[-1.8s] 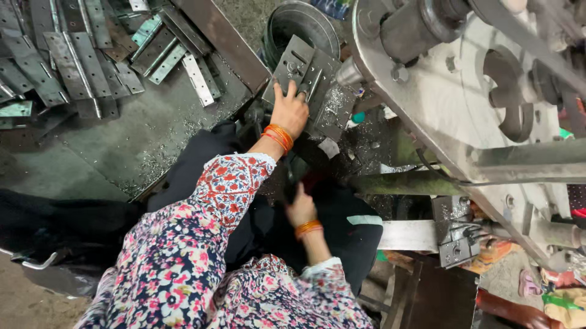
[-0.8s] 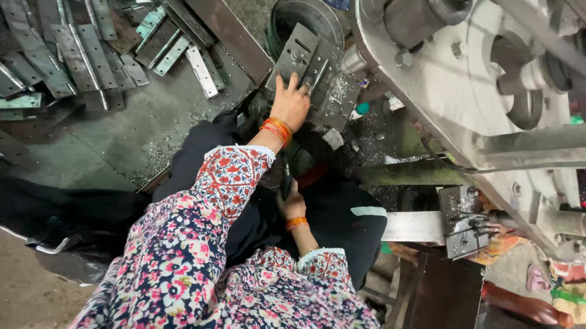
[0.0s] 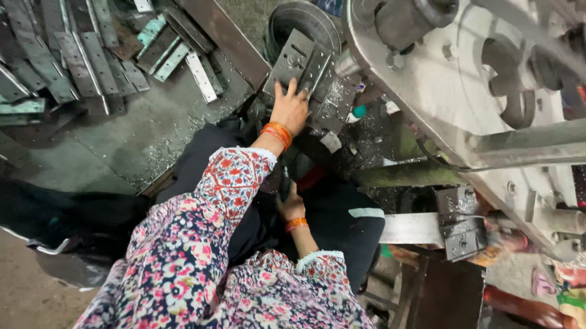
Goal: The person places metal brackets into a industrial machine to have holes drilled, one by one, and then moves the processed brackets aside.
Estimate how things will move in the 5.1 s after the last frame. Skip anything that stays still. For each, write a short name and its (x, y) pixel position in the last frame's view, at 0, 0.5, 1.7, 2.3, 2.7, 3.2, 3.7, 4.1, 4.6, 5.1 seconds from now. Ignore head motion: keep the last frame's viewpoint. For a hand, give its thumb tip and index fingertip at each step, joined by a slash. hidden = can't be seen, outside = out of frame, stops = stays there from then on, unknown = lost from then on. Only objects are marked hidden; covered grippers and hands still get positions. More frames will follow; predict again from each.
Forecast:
black-handled machine lever: (284, 183) (280, 190) (293, 170) (296, 171) (300, 173) (298, 176) (284, 188) (285, 184) (284, 179) (279, 192)
steel hinge bracket: (204, 76) (204, 76) (201, 82) (202, 86) (322, 97) (313, 102) (311, 98) (310, 82) (314, 78) (317, 81)
left hand: (306, 111)/(306, 98) (305, 102)/(303, 89) (201, 96)/(186, 82) (202, 100)/(193, 70) (301, 117)/(309, 106) (294, 128)/(296, 117) (298, 126)/(296, 119) (301, 106)/(300, 102) stops
right hand: (276, 196)/(291, 181) (273, 200)/(289, 183) (290, 191)/(304, 173) (291, 190)/(306, 170) (296, 189)/(309, 168) (295, 191)/(309, 170) (276, 200)/(293, 185) (277, 194)/(295, 176) (276, 191)/(293, 175) (272, 200)/(288, 185)

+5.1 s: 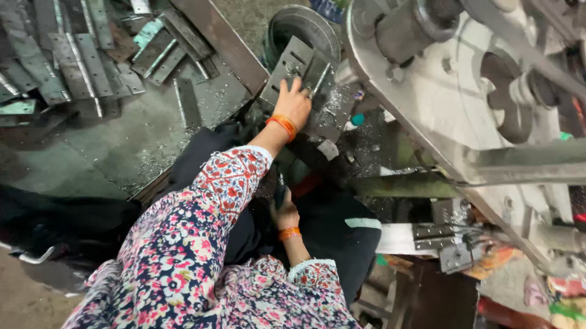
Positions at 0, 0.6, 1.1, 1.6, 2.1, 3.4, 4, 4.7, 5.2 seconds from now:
black-handled machine lever: (279, 191) (289, 188) (288, 187) (299, 176) (307, 169) (295, 175) (290, 182) (290, 181) (282, 182)
steel hinge bracket: (320, 80) (326, 72) (328, 67) (316, 101) (314, 94) (314, 95) (314, 93) (315, 83) (321, 72)
left hand: (305, 104)/(303, 101) (312, 100)/(312, 84) (311, 95)/(311, 87) (300, 130)/(297, 124) (317, 127)/(318, 118) (297, 120)/(300, 111) (299, 116)/(300, 106) (302, 107)/(300, 103) (306, 106)/(307, 95)
right hand: (273, 199)/(288, 185) (281, 199)/(297, 180) (279, 197)/(295, 180) (291, 190)/(308, 172) (305, 176)/(317, 165) (289, 190)/(305, 166) (280, 193)/(297, 177) (281, 195)/(298, 178) (274, 193)/(290, 179)

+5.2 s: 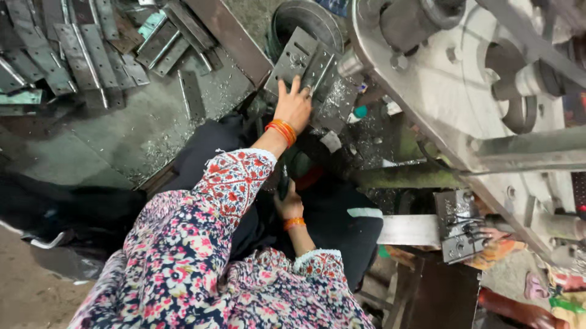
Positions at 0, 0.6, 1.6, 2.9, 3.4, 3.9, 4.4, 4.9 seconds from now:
black-handled machine lever: (283, 183) (284, 188) (288, 186) (293, 172) (294, 172) (306, 154) (304, 162) (302, 169)
steel hinge bracket: (321, 74) (322, 74) (332, 64) stops
steel hinge bracket: (190, 95) (190, 95) (190, 95) (179, 90) (216, 75) (321, 111) (316, 112) (319, 115)
left hand: (307, 107)/(307, 97) (308, 107)/(307, 96) (286, 89)/(279, 65) (188, 102)/(171, 83) (216, 81)/(193, 56) (313, 128)/(303, 100) (314, 126)/(300, 97) (307, 119)/(309, 94)
right hand: (275, 195)/(291, 181) (273, 201)/(288, 188) (280, 199)/(296, 182) (285, 191)/(301, 173) (286, 186)/(303, 164) (305, 147)/(325, 126) (312, 141)/(308, 134) (317, 143)/(314, 136)

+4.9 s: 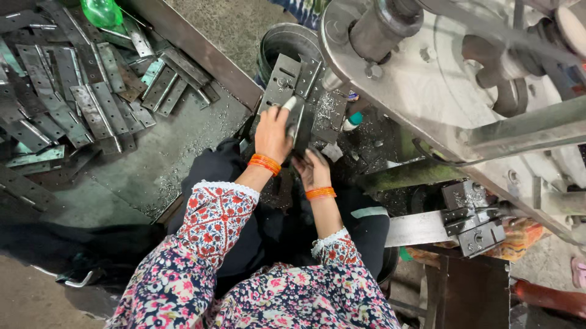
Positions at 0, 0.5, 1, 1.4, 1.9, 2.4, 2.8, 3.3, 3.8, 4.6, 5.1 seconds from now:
black-handled machine lever: (297, 179) (297, 185) (291, 197) (300, 186) (287, 198) (286, 198) (293, 196) (288, 206) (295, 193) (291, 192) (282, 203)
steel hinge bracket: (300, 126) (302, 108) (302, 108) (301, 108) (298, 105) (298, 106) (300, 106) (299, 104) (302, 97) (302, 85) (305, 83)
left hand: (293, 131)/(290, 107) (288, 133)/(290, 125) (292, 129)/(293, 117) (294, 132)/(292, 128) (296, 134)/(292, 121) (294, 134)/(292, 127) (293, 132)/(292, 127) (295, 121)/(295, 112) (298, 118)/(296, 117) (297, 112)/(295, 105) (299, 110)/(297, 103)
right hand: (309, 152)/(306, 145) (293, 204)/(305, 179) (283, 210)/(298, 192) (298, 201)/(309, 181) (281, 211)/(296, 194) (281, 209)/(294, 194) (288, 209)/(303, 190) (286, 213)/(300, 199) (294, 207)/(306, 188) (292, 206)/(303, 186) (279, 213)/(292, 198)

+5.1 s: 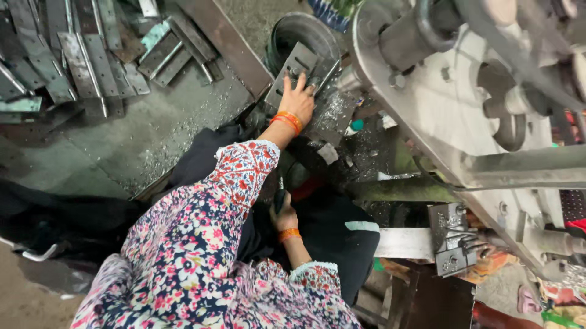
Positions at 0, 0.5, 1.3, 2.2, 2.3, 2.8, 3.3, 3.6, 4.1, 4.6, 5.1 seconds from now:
black-handled machine lever: (279, 196) (305, 185) (311, 181) (311, 181) (311, 181) (288, 189) (304, 183) (290, 196) (295, 190) (294, 185) (283, 194)
steel hinge bracket: (325, 78) (317, 102) (315, 107) (316, 110) (317, 105) (319, 95) (323, 93) (324, 95) (325, 86) (324, 84) (325, 77)
left hand: (310, 105)/(309, 97) (301, 131)/(299, 126) (317, 113)/(314, 103) (302, 144)/(306, 122) (301, 137)/(306, 119) (300, 128)/(302, 119) (309, 119)/(308, 112) (310, 117)/(308, 112) (315, 108)/(312, 106) (308, 113)/(307, 106) (313, 106)/(310, 98)
right hand: (272, 205)/(286, 192) (293, 193)/(306, 176) (326, 163)/(336, 151) (310, 153)/(317, 136) (306, 168)/(318, 147) (277, 203)/(294, 186) (292, 200)/(308, 181) (279, 203)/(295, 189) (283, 203)/(299, 183) (286, 200)/(300, 180) (275, 207)/(291, 191)

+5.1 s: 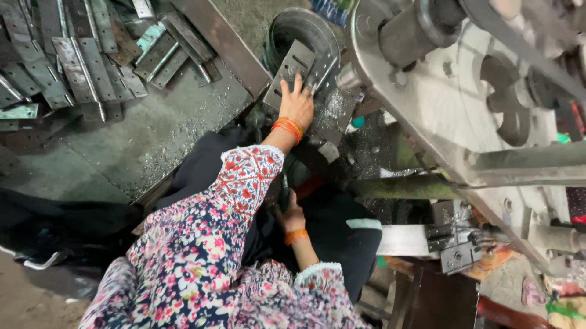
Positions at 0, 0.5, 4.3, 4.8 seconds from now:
black-handled machine lever: (284, 194) (285, 195) (294, 186) (296, 189)
left hand: (312, 105)/(309, 97) (313, 100)/(313, 86) unknown
right hand: (275, 207)/(292, 190) (277, 203)/(291, 189) (290, 198)/(307, 178) (292, 200)/(308, 180)

